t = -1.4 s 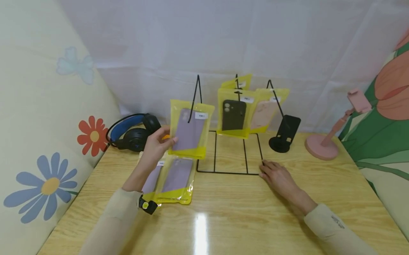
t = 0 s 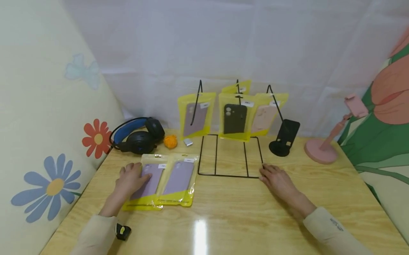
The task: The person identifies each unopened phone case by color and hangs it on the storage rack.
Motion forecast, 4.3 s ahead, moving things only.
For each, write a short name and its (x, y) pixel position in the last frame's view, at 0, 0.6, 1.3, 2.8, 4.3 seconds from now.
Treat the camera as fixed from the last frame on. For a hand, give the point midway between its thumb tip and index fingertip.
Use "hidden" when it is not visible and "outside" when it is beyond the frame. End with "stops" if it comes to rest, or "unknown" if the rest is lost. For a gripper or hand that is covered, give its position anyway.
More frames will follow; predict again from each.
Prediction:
purple phone case in yellow packet: (147, 181) (146, 183) (142, 181) (179, 159) (192, 132)
left hand: (135, 169) (139, 173) (134, 166) (158, 154) (172, 126)

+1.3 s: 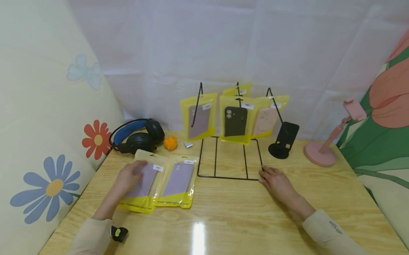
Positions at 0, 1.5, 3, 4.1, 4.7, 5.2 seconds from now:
purple phone case in yellow packet: (142, 181) (180, 159) (192, 133) (199, 122) stops
left hand: (134, 167) (158, 156) (172, 127) (166, 164) (171, 173) (160, 173)

